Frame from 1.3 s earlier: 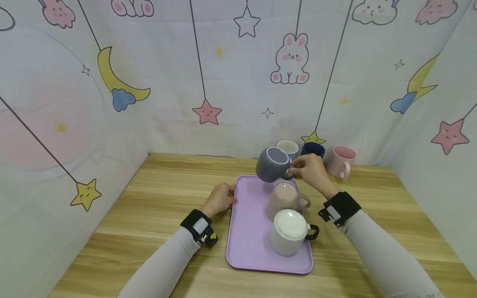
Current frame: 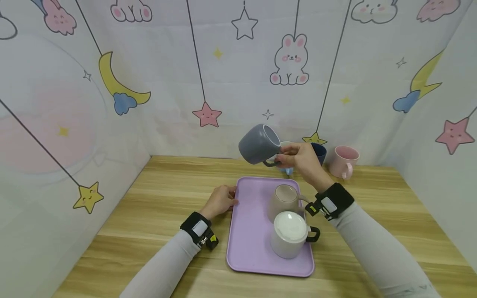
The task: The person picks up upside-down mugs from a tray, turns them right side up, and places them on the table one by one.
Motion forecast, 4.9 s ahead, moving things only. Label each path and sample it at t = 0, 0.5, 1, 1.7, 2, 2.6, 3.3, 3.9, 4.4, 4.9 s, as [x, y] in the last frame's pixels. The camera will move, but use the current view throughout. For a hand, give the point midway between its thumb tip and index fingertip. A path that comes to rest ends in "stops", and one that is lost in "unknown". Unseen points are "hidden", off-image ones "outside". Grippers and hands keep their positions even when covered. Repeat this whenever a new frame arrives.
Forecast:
gray mug with white interior: [259, 144] [254, 138] [251, 135] [246, 138] [246, 138] [242, 138] [240, 141] [239, 138] [245, 137] [247, 136]
left hand: [234, 193] [235, 193] [235, 190] [249, 165] [250, 161] [245, 156] [238, 159] [235, 157] [236, 155] [239, 154]
right hand: [272, 155] [267, 150] [264, 148] [260, 150] [259, 151] [255, 152] [261, 158] [290, 173] [294, 188] [293, 191]

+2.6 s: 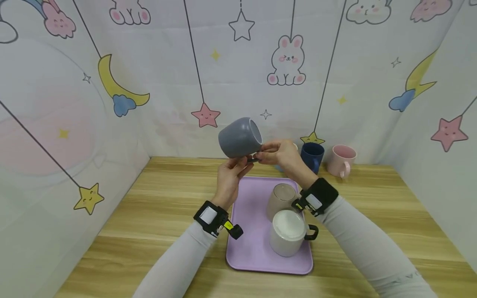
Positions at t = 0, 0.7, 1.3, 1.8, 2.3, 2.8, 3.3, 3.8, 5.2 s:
gray mug with white interior: [240, 138] [238, 141] [237, 138] [243, 137] [245, 136] [249, 135] [254, 140] [259, 149] [259, 156]
left hand: [244, 156] [237, 159] [233, 157] [235, 155] [237, 154] [243, 152] [249, 155] [255, 160] [256, 162]
right hand: [253, 152] [259, 158] [289, 173] [293, 187] stops

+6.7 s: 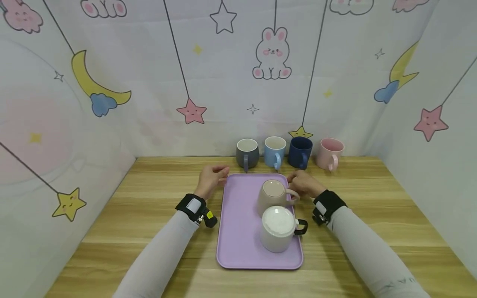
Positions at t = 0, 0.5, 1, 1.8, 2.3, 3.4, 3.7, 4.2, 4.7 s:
tall beige mug: [273, 197] [273, 197] [273, 197] [273, 197] [272, 197] [263, 186] [259, 178] [255, 169] [254, 163]
left hand: [225, 168] [222, 181] [223, 186] stops
right hand: [283, 185] [283, 185] [284, 178] [284, 181] [281, 194] [275, 183] [272, 177] [266, 170] [266, 166]

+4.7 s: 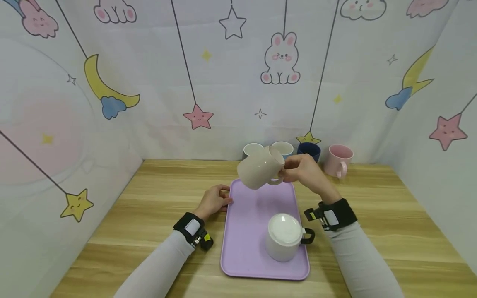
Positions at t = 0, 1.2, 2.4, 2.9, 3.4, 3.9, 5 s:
tall beige mug: [260, 168] [260, 153] [264, 149] [261, 147] [251, 145] [238, 142] [225, 145]
left hand: [228, 194] [255, 177] [254, 166] [246, 164] [238, 162] [226, 160] [217, 160]
right hand: [273, 172] [270, 161] [268, 164] [278, 169] [287, 179] [288, 192] [289, 192]

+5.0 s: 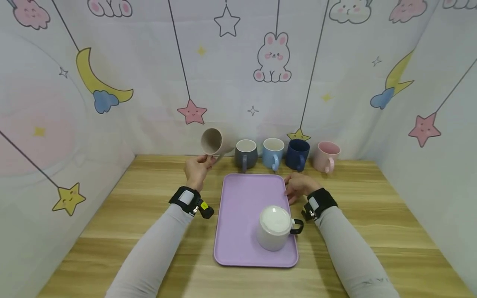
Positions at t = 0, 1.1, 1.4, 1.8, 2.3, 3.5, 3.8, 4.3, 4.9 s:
tall beige mug: [218, 142] [213, 152] [216, 152] stops
left hand: [210, 156] [208, 165] [211, 163] [214, 160] [215, 158] [216, 158] [216, 158] [215, 162] [216, 178]

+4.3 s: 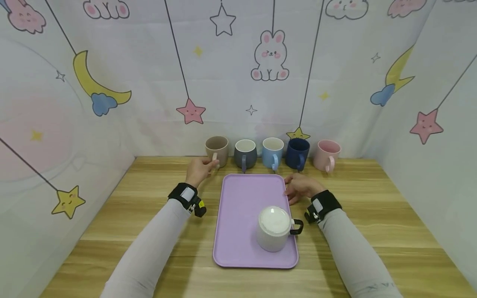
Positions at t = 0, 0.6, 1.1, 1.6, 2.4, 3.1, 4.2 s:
white mug with black handle: [274, 228] [274, 228] [274, 228] [274, 228] [274, 228] [274, 227] [256, 189]
left hand: [214, 162] [215, 179] [220, 190] stops
right hand: [279, 188] [278, 188] [278, 187] [285, 189] [285, 219] [283, 220] [269, 187]

